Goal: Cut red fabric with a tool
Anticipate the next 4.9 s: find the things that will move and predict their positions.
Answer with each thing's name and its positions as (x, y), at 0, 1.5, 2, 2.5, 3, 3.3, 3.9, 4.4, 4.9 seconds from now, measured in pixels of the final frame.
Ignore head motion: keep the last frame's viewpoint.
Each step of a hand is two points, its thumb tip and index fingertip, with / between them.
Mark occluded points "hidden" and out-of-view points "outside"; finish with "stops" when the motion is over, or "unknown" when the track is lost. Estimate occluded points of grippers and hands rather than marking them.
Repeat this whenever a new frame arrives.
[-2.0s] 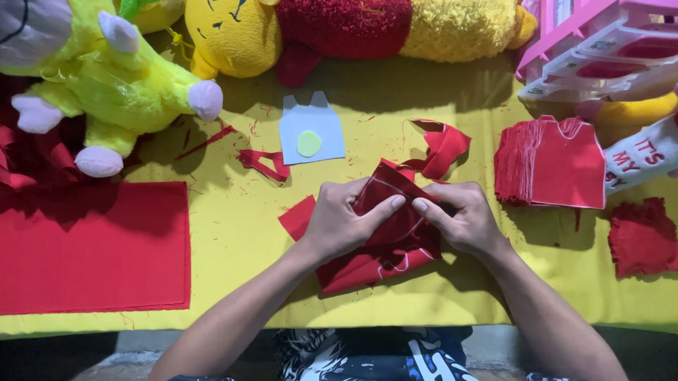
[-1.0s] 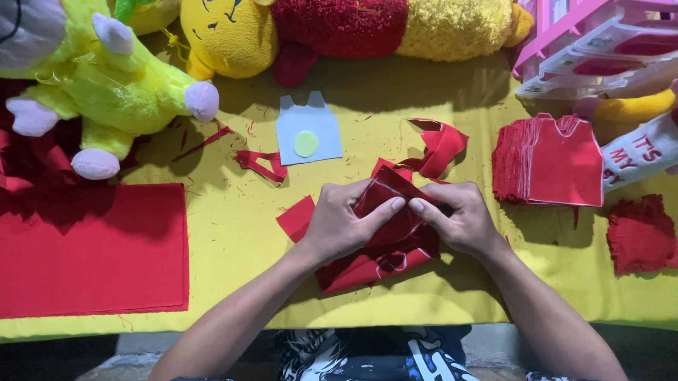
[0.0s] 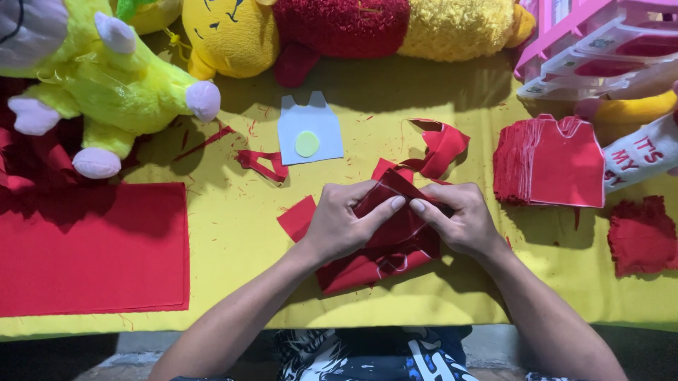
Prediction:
red fabric piece with chalk shirt outline: (392, 207) (395, 215) (395, 215) (396, 216) (396, 217) (395, 218) stops
left hand: (402, 198)/(385, 218) (402, 200)/(404, 204) (399, 198)/(401, 204) (401, 200)/(402, 206) (399, 197)/(402, 200) (397, 198)/(400, 201) (397, 199)/(403, 203) stops

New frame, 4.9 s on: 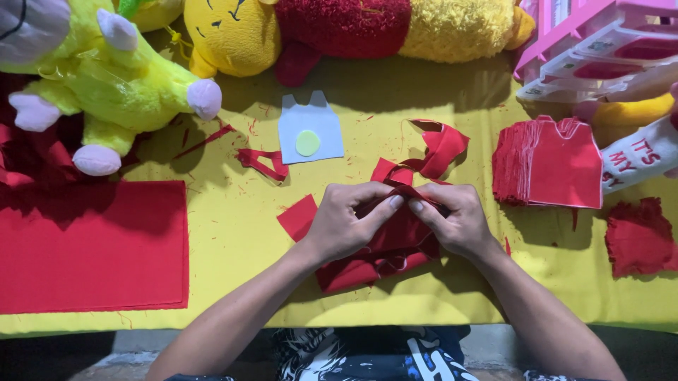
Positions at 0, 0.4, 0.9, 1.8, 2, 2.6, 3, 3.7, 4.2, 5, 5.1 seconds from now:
red fabric piece with chalk shirt outline: (398, 221) (401, 223) (403, 224) (403, 227) (404, 229) (404, 228) (408, 227) (403, 193) (391, 182) (376, 199) (375, 201)
left hand: (401, 196)/(408, 200) (404, 199)/(410, 203) (403, 202)/(414, 205) (404, 207)/(413, 212) (403, 207)/(412, 210) (402, 206)/(412, 208) (402, 203)/(411, 206) (405, 210)/(403, 187) (374, 185)/(375, 171) (379, 188)/(380, 170) (380, 191)/(382, 171)
right hand: (409, 199)/(401, 202) (410, 200)/(401, 204) (411, 201)/(402, 203) (411, 203)/(401, 204) (411, 204)/(401, 207) (411, 201)/(404, 207) (445, 165)/(445, 126) (431, 181)/(430, 176) (433, 180)/(424, 172) (442, 175)/(423, 169) (449, 170)/(433, 145)

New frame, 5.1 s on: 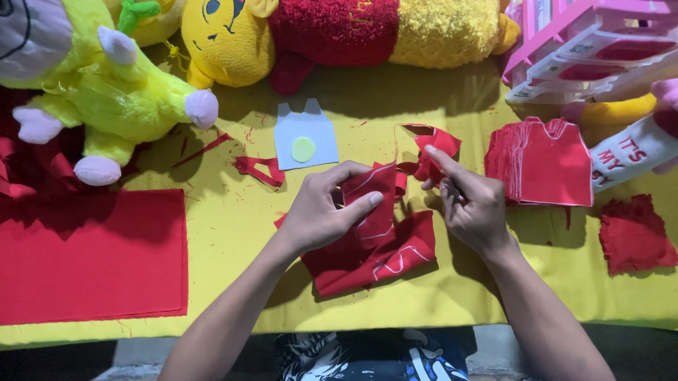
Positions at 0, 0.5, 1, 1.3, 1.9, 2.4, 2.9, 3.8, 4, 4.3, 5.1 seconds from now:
red fabric piece with chalk shirt outline: (372, 206) (390, 200) (398, 184) (380, 181) (369, 226) (365, 227) (368, 231) (408, 193) (409, 176) (405, 176) (383, 181)
black thread snips: (452, 188) (459, 190) (465, 191) (461, 194) (452, 200) (438, 207) (425, 212) (480, 175) (486, 170) (484, 170) (445, 201)
left hand: (377, 196)/(379, 177) (387, 216)/(388, 184) (375, 196)/(368, 149) (358, 168)/(336, 125) (374, 191)/(381, 184) (380, 207)/(383, 187) (385, 216)/(389, 201) (365, 182)/(360, 135) (396, 197)/(392, 155) (402, 200)/(394, 177) (399, 196)/(385, 184)
right hand: (444, 174)/(427, 150) (452, 175)/(430, 158) (442, 178)/(438, 177) (406, 209)/(414, 221) (416, 191)/(422, 222) (428, 211)/(407, 204) (411, 218)/(396, 202) (442, 164)/(442, 165) (453, 159)/(451, 161) (452, 160)/(452, 161) (409, 203)/(413, 202)

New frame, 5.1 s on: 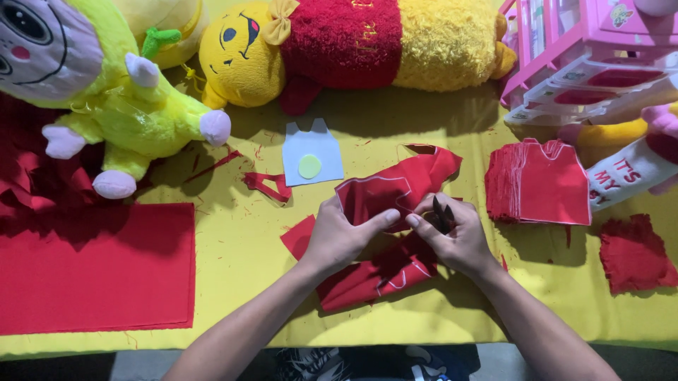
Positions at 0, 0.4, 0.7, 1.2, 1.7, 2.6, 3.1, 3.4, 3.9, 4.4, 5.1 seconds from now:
red fabric piece with chalk shirt outline: (383, 197) (373, 198) (370, 196) (369, 195) (376, 196) (377, 198) stops
black thread snips: (443, 217) (434, 222) (429, 216) (426, 217) (427, 219) (426, 215) (427, 216) (423, 216) (420, 215) (424, 217) (423, 219)
left hand: (399, 212)/(385, 200) (392, 209)/(383, 201) (391, 203)/(383, 195) (386, 201)/(384, 194) (395, 212)/(388, 197) (398, 218)/(392, 197) (399, 220)/(395, 198) (399, 217)/(393, 197) (401, 218)/(394, 198) (396, 218)/(393, 202) (395, 221)/(391, 209)
right hand: (409, 219)/(412, 218) (415, 224)/(405, 218) (423, 217)/(406, 213) (418, 217)/(406, 209) (417, 217)/(406, 212) (418, 213)/(401, 217) (420, 214)/(403, 216) (416, 214)/(400, 217) (414, 215)/(399, 222) (416, 218)/(397, 220) (418, 219)/(403, 224)

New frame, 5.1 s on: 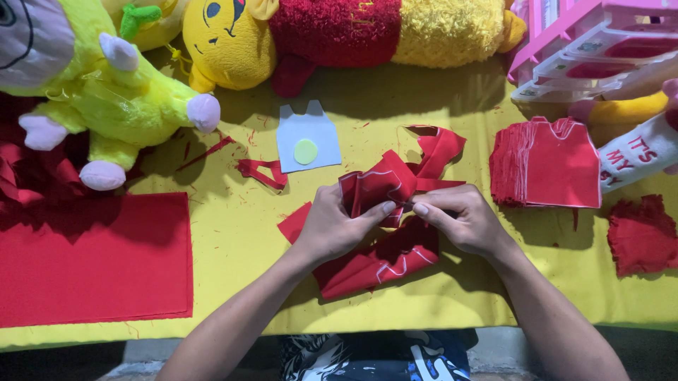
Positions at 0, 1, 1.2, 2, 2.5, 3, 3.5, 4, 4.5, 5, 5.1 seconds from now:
left hand: (393, 208)/(389, 195) (390, 208)/(385, 199) (390, 208)/(384, 199) (391, 206)/(384, 199) (390, 209)/(383, 206) (391, 210)/(380, 211) (392, 206)/(384, 215) (394, 205)/(382, 217) (393, 203)/(383, 216) stops

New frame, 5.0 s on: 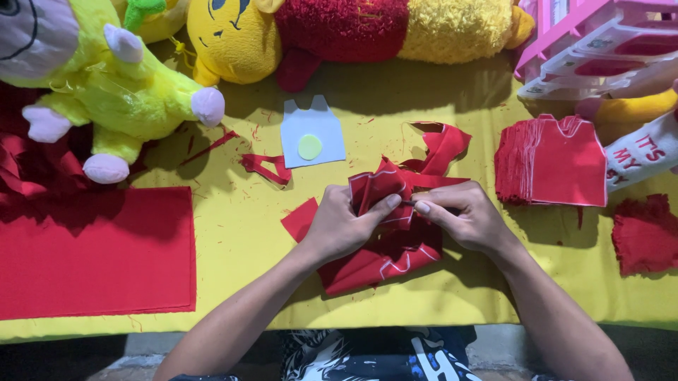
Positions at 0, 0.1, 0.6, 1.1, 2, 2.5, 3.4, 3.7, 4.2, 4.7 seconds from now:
red fabric piece with chalk shirt outline: (382, 190) (382, 190) (383, 191) (385, 193) (386, 193) (388, 192) (388, 188) (390, 193) (406, 229) (406, 212)
black thread snips: (420, 203) (419, 203) (419, 202) (419, 203) (419, 202) (424, 201) (438, 204) (441, 201) (449, 212) (453, 188)
left hand: (396, 202)/(390, 211) (396, 201)/(391, 211) (395, 202)/(388, 216) (397, 202)/(383, 220) (396, 203)/(385, 221) (399, 201)/(393, 217) (392, 191)/(400, 202) (393, 206)/(403, 198) (391, 226)/(418, 198) (407, 206)/(412, 181)
right hand: (420, 204)/(403, 204) (419, 204)/(402, 206) (419, 203)/(401, 204) (418, 204)/(402, 205) (419, 201)/(401, 201) (418, 201)/(400, 198) (422, 210)/(412, 198) (422, 208)/(421, 208) (430, 223)/(433, 225) (430, 193)/(427, 183)

